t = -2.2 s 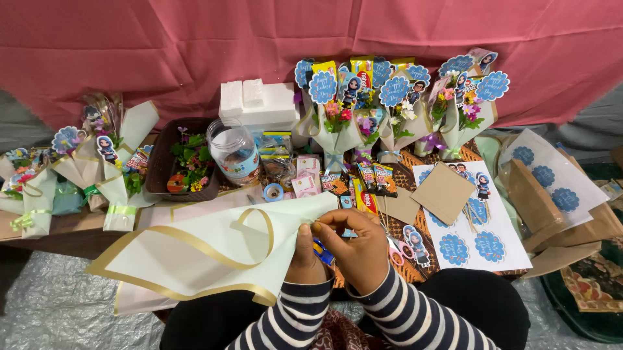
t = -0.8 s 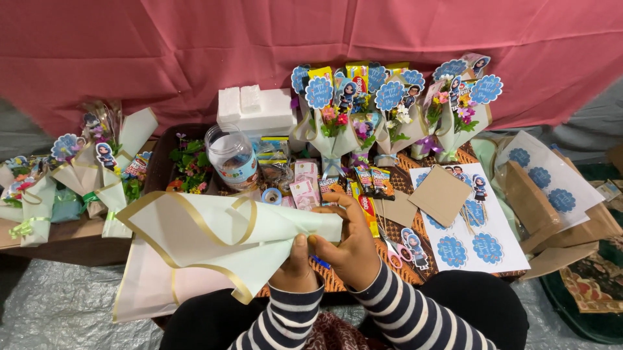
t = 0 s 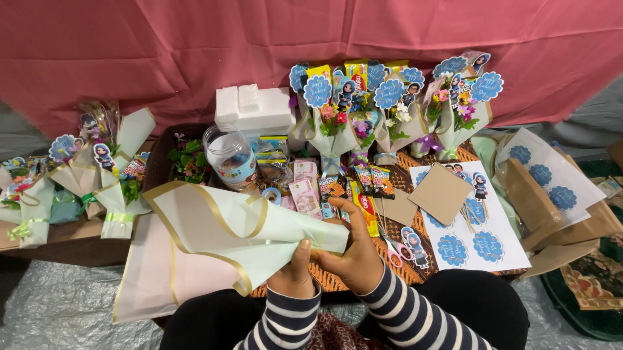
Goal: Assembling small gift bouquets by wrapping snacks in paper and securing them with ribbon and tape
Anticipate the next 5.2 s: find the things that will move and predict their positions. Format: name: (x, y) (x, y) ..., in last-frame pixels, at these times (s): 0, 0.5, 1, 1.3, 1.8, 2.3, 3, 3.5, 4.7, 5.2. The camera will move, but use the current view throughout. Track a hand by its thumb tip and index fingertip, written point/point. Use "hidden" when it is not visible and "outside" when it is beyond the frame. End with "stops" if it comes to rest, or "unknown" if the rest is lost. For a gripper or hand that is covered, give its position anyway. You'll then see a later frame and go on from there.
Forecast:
pale green gold-edged paper cone: (248, 233) (270, 215) (292, 207) (286, 205) (300, 208) (305, 207) (304, 206) (291, 205) (283, 202) (281, 202)
left hand: (304, 241)/(272, 218) (321, 241)/(315, 229) (333, 245)/(307, 220) (308, 219)/(298, 205) (324, 223)/(313, 212) (332, 235)/(316, 214) (332, 234)/(317, 215) (326, 226)/(306, 215) (330, 239)/(309, 220) (336, 234)/(313, 214)
right hand: (311, 254)/(329, 204) (328, 244)/(345, 195) (322, 260)/(339, 208) (340, 256)/(337, 248) (324, 255)/(328, 248) (334, 260)/(342, 250) (336, 266)/(341, 269) (385, 246)/(380, 241) (334, 243)/(338, 233) (334, 242)/(339, 231)

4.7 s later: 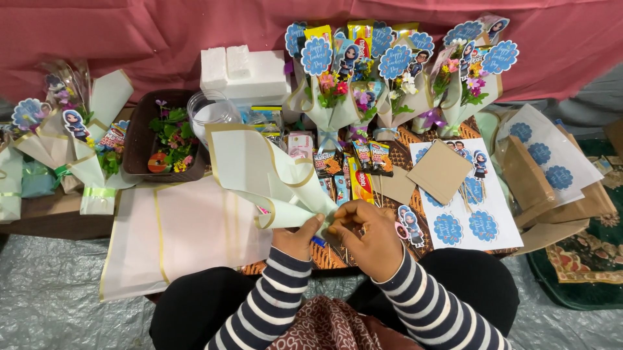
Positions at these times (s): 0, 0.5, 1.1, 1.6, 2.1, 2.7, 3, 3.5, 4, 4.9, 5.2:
pale green gold-edged paper cone: (277, 183) (276, 182) (275, 181) (271, 184) (267, 189) (277, 185) (301, 188) (312, 185) (313, 182) (318, 190) (318, 197)
left hand: (327, 222)/(305, 201) (334, 218)/(310, 195) (331, 220)/(309, 199) (332, 218)/(310, 199) (345, 213)/(318, 201) (327, 230)/(299, 204) (329, 229)/(324, 213) (334, 237)/(333, 222) (340, 246)/(334, 227) (332, 253)/(329, 235) (326, 259)/(325, 243)
right hand: (333, 228)/(337, 218) (333, 227)/(339, 216) (331, 224)/(334, 212) (330, 225)/(336, 209) (331, 225)/(337, 208) (323, 236)/(342, 208) (333, 245)/(348, 216) (340, 239)/(343, 214) (336, 241)/(334, 232) (335, 247)/(332, 237) (342, 257)/(334, 243)

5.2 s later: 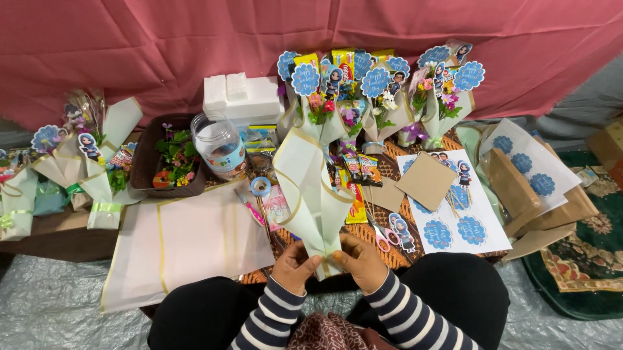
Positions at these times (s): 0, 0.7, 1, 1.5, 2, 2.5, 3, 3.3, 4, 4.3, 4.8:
pale green gold-edged paper cone: (311, 200) (304, 225) (329, 210) (330, 212) (387, 188) (416, 192) (419, 191) stops
left hand: (319, 257)/(318, 244) (321, 285)/(301, 242) (295, 263)/(262, 238) (304, 264)/(290, 233) (292, 257)/(286, 234) (289, 254)/(283, 235) (199, 247)/(193, 229) (199, 255)/(192, 244) (241, 275)/(245, 250) (243, 277)/(240, 250) (229, 262)/(220, 244)
right hand: (333, 253)/(326, 242) (330, 289)/(323, 267) (351, 283)/(340, 254) (378, 241)/(390, 218) (399, 228)/(421, 214) (416, 225)/(449, 222) (413, 237)/(422, 228) (333, 278)/(331, 269) (276, 261)/(266, 260) (257, 205)/(260, 191) (262, 187)/(258, 182)

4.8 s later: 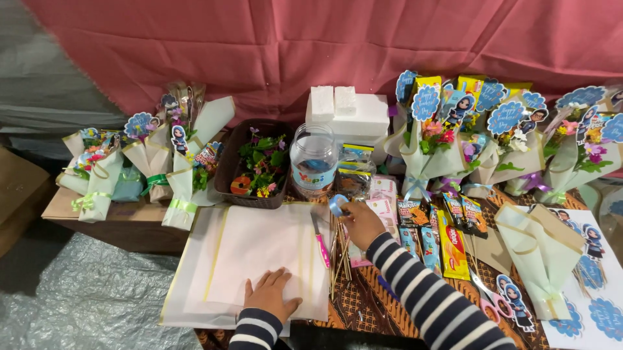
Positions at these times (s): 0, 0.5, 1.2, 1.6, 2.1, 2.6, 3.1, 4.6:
light blue ribbon roll: (339, 205) (396, 304) (471, 343) (484, 342) (477, 332) (475, 343) outside outside
left hand: (300, 299)/(288, 274) (412, 323)/(390, 282) outside/(466, 320) outside/(483, 328) outside/(477, 318) outside/(469, 343) outside outside
right hand: (347, 217)/(341, 211) (408, 320)/(402, 315) outside/(479, 343) outside/(503, 341) outside outside (528, 297)/(525, 299) (510, 273)/(506, 272)

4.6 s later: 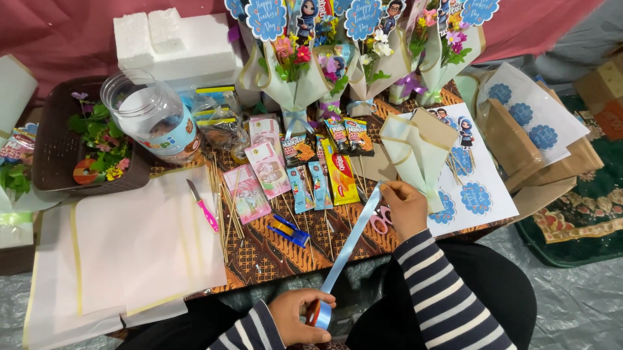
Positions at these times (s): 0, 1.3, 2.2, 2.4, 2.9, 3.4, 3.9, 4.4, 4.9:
light blue ribbon roll: (319, 314) (317, 313) (321, 301) (327, 306) (326, 300) (323, 290) (323, 283) stops
pink-handled scissors: (375, 214) (375, 214) (375, 214) (375, 214) (375, 214) (375, 214) (375, 211) (383, 223) (382, 259)
left hand: (331, 334)/(335, 300) (325, 329)/(328, 302) (330, 316)/(332, 290) (335, 327)/(337, 293) (333, 318)/(336, 290) (332, 303)/(331, 281) (332, 297)/(331, 273) (331, 298)/(328, 270) (331, 302)/(331, 265)
right hand: (382, 186)/(379, 185) (375, 184)/(372, 183) (355, 245)/(357, 221) (339, 259)/(335, 244) (385, 200)/(374, 206) (389, 196)/(381, 189) (377, 221)/(383, 205) (382, 232)/(394, 226) (389, 283)/(377, 259)

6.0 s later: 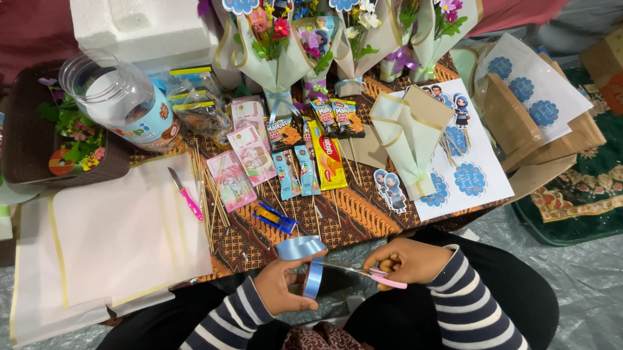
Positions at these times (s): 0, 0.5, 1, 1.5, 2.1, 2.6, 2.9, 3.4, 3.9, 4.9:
pink-handled scissors: (370, 273) (366, 198) (356, 186) (356, 186) (356, 186) (356, 186) (356, 186) (356, 186) (356, 186) (367, 192)
left hand: (320, 305)/(326, 251) (322, 290)/(322, 243) (324, 293)/(322, 251) (324, 296)/(327, 262) (325, 294)/(326, 266) (322, 282)/(326, 267) (325, 295)/(325, 275) (324, 305)/(323, 280) (323, 305)/(321, 281) (316, 293)/(315, 260)
right hand: (374, 286)/(364, 280) (369, 216)/(378, 200) (324, 250)/(319, 235) (327, 225)/(334, 239) (332, 221)/(338, 235) (334, 216)/(330, 224) (340, 207)/(338, 223) (371, 180)/(371, 193) (371, 174)/(369, 188) (369, 206)/(376, 194)

